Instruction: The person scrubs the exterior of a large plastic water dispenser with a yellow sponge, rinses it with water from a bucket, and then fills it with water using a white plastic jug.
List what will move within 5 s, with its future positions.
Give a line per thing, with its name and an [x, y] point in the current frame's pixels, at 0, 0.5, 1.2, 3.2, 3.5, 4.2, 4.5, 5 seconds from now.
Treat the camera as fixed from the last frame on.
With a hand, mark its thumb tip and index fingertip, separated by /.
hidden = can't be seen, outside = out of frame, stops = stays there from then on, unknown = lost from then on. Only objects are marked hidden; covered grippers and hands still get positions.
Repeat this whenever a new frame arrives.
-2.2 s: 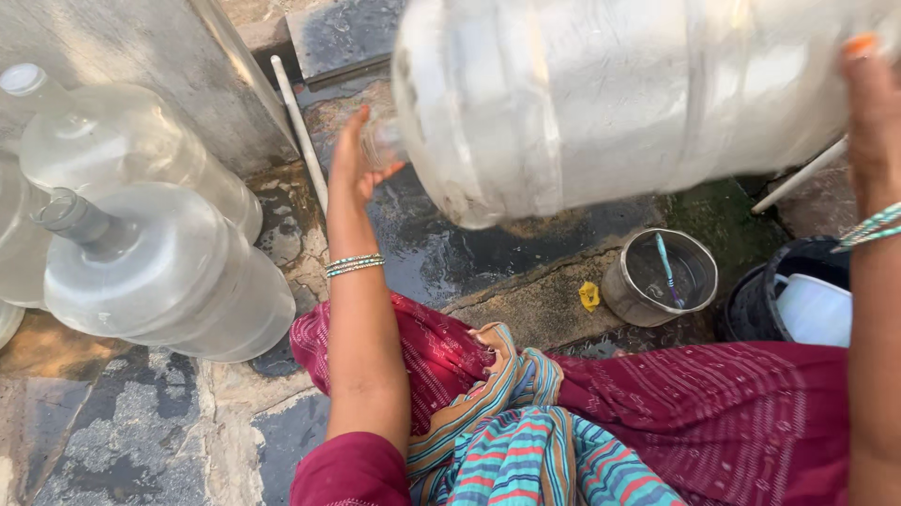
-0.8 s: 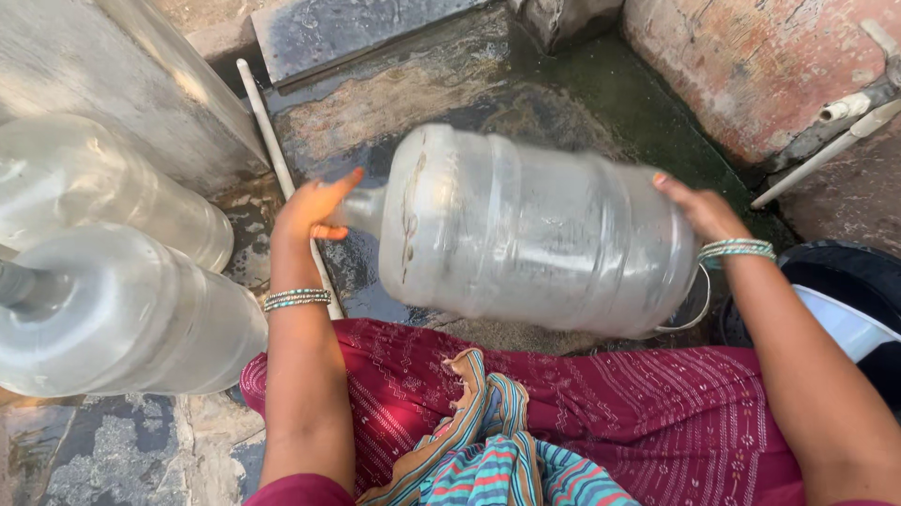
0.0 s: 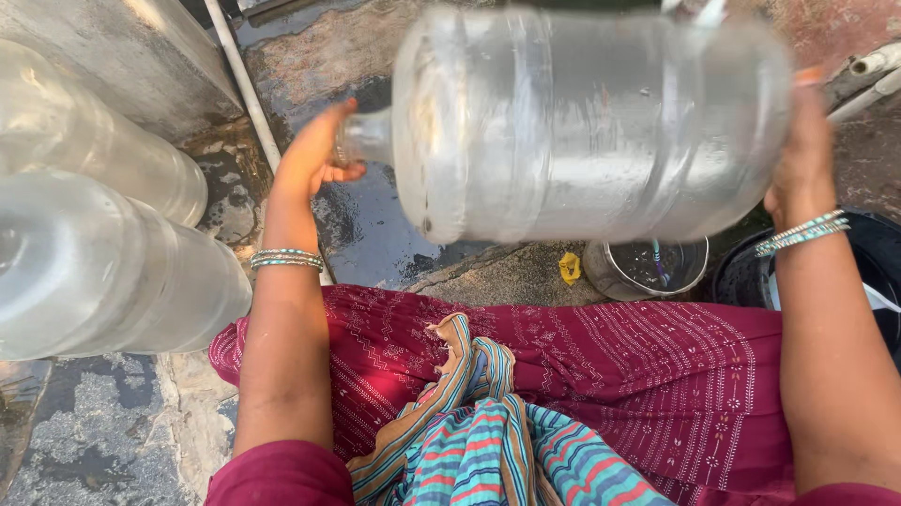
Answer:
large clear plastic water jug with white and blue tap: [577, 126] [561, 166] [578, 136] [504, 146] [539, 141] [541, 118] [578, 87] [506, 196]
left hand: [346, 103]/[358, 125] [372, 142]/[361, 164] [356, 123]/[354, 136] [240, 78]/[255, 76] [240, 81]/[245, 71] [249, 54]/[242, 56] [170, 59]/[169, 26] [288, 131]/[299, 153]
right hand: [800, 88]/[768, 84] [717, 124]/[713, 153] [749, 113]/[750, 131] unknown

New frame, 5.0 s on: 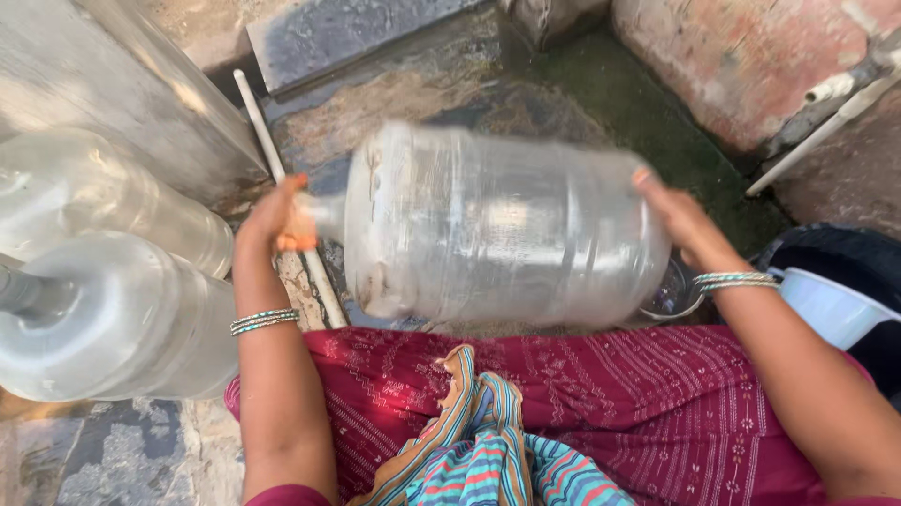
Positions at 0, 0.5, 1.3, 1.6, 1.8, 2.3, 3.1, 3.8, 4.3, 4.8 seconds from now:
large clear plastic water jug with white and blue tap: [500, 228] [556, 88] [529, 196] [528, 139] [553, 138] [532, 211] [533, 177] [527, 153] [541, 208] [531, 143]
left hand: [300, 179]/[310, 199] [266, 152]/[267, 138] [326, 173]/[328, 187] [243, 138]/[249, 130] [264, 120]/[278, 126] [335, 169]/[333, 187] [305, 144]/[330, 170] [229, 136]/[239, 111] [342, 169]/[347, 190] [218, 134]/[244, 119]
right hand: [650, 171]/[639, 194] [836, 133]/[813, 90] [683, 154]/[683, 167] [854, 137]/[806, 83] [842, 142]/[784, 91] [675, 152]/[674, 166] [725, 140]/[700, 138] [886, 147]/[825, 89] [703, 152]/[694, 168] [848, 149]/[841, 87]

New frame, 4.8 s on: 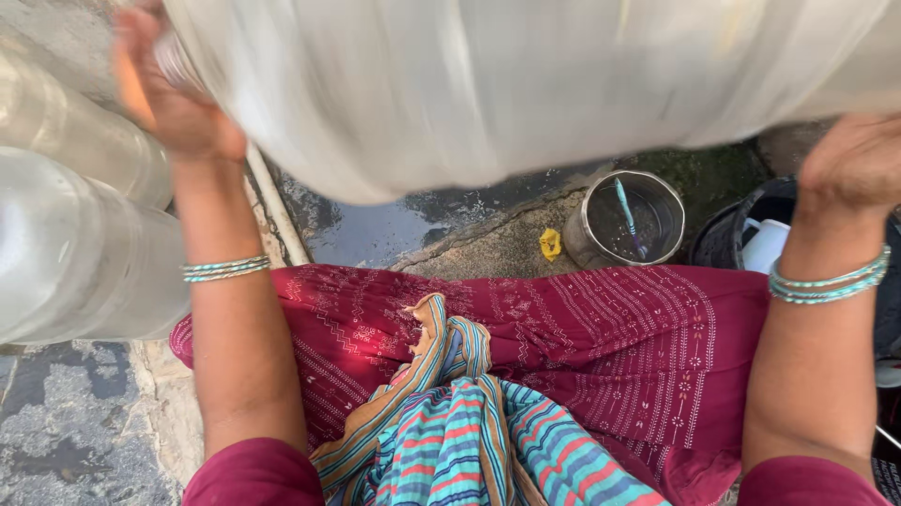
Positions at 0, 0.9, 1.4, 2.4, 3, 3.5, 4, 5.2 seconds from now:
large clear plastic water jug with white and blue tap: [535, 67] [553, 61] [580, 68] [554, 65] [500, 150] [550, 49] [480, 150] [504, 163]
left hand: [136, 30]/[171, 13] [274, 63]/[260, 47] [276, 59]/[291, 59] [193, 25]/[187, 19] [269, 65]/[271, 81] [197, 32]/[199, 16] [256, 57]/[255, 88] [291, 79]/[300, 127]
right hand: [893, 98]/[897, 20] [780, 95]/[776, 85] [900, 67]/[825, 66] outside/[897, 29] [666, 103]/[660, 130] [899, 62]/outside [651, 113]/[639, 135] [674, 101]/[658, 124]

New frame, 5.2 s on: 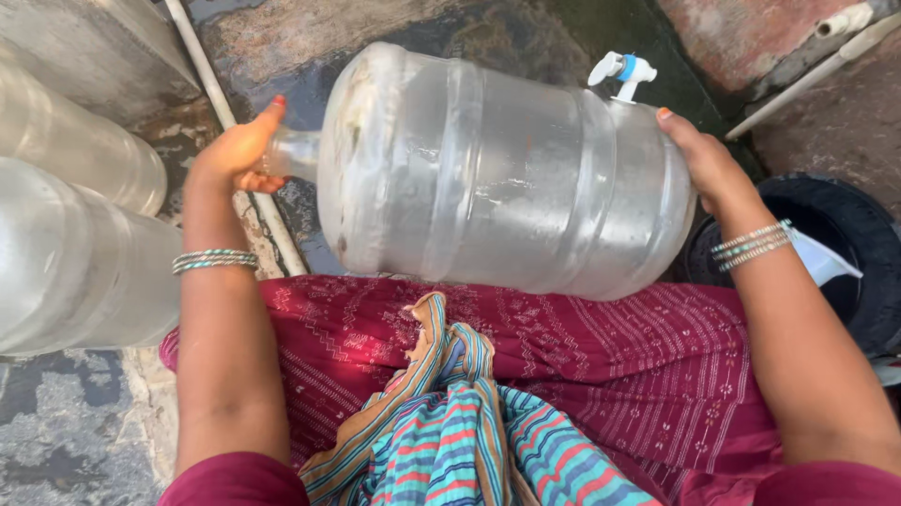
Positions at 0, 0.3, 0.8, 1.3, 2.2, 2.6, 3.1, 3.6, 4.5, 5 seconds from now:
large clear plastic water jug with white and blue tap: [500, 176] [524, 74] [542, 79] [545, 73] [477, 175] [500, 18] [492, 48] [483, 125] [506, 182] [510, 40]
left hand: [278, 97]/[290, 145] [161, 54]/[167, 38] [184, 38]/[244, 68] [214, 49]/[235, 48] [234, 76]/[257, 121] [79, 57]/[96, 18] [68, 26]/[111, 8] [161, 31]/[209, 50] [290, 109]/[297, 156] [92, 51]/[101, 36]
right hand: [671, 110]/[654, 132] [856, 74]/[827, 33] [846, 63]/[797, 18] [755, 88]/[745, 81] [652, 118]/[631, 140] [888, 91]/[831, 46] [781, 68]/[709, 41] [664, 108]/[658, 114] [674, 124]/[667, 150] outside/[891, 9]

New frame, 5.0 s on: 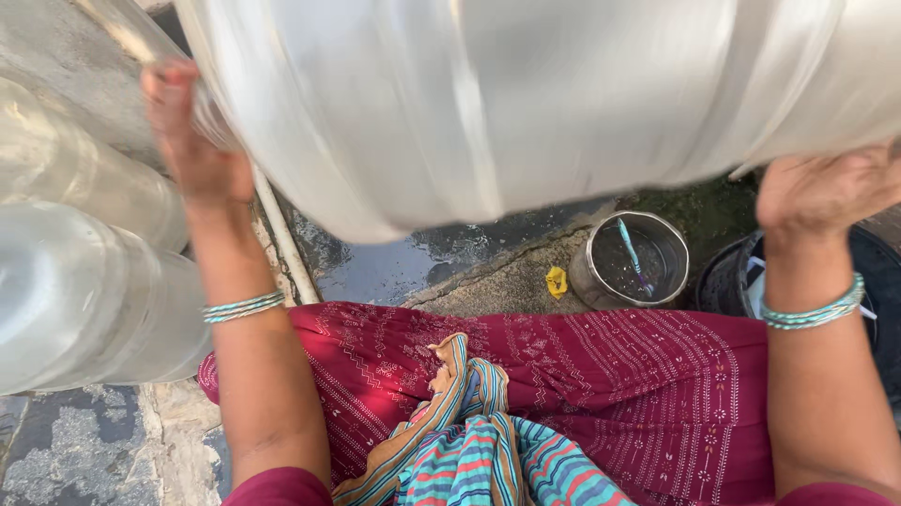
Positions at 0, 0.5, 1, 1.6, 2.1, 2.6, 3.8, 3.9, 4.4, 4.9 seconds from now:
large clear plastic water jug with white and blue tap: [535, 84] [535, 183] [568, 51] [525, 206] [569, 41] [542, 110] [531, 169] [509, 210] [550, 60] [528, 153]
left hand: [174, 87]/[181, 75] [314, 126]/[328, 153] [249, 112]/[241, 92] [323, 143]/[334, 178] [218, 91]/[203, 64] [276, 93]/[307, 120] [280, 100]/[304, 132] [299, 127]/[309, 160] [201, 103]/[209, 90] [299, 114]/[318, 140]
right hand: outside/[872, 63] [708, 133]/[683, 150] [850, 126]/[809, 78] [682, 161]/[667, 178] [888, 106]/[854, 57] [778, 109]/[739, 91] [740, 132]/[694, 135] [694, 159]/[671, 178] [868, 149]/[822, 94] [735, 124]/[699, 116]

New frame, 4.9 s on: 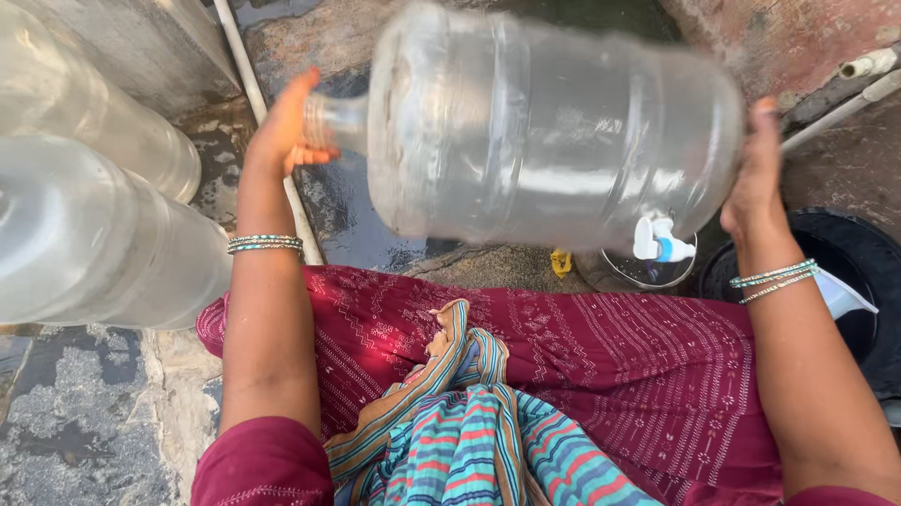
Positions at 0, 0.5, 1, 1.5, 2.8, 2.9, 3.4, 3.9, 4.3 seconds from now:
large clear plastic water jug with white and blue tap: [546, 134] [569, 62] [595, 68] [545, 118] [567, 89] [576, 88] [534, 186] [554, 110] [545, 144]
left hand: [309, 77]/[328, 107] [235, 38]/[221, 7] [246, 24]/[276, 33] [292, 80]/[297, 88] [224, 21]/[244, 25] [239, 18]/[265, 32] [333, 92]/[330, 139] [224, 33]/[224, 19] [307, 52]/[329, 89]
right hand: [765, 116]/[725, 106] [871, 117]/[859, 65] [874, 115]/[833, 66] [740, 128]/[736, 127] [892, 135]/[839, 67] [895, 134]/[839, 64] [707, 137]/[690, 160] outside/[865, 86] [752, 107]/[721, 115]

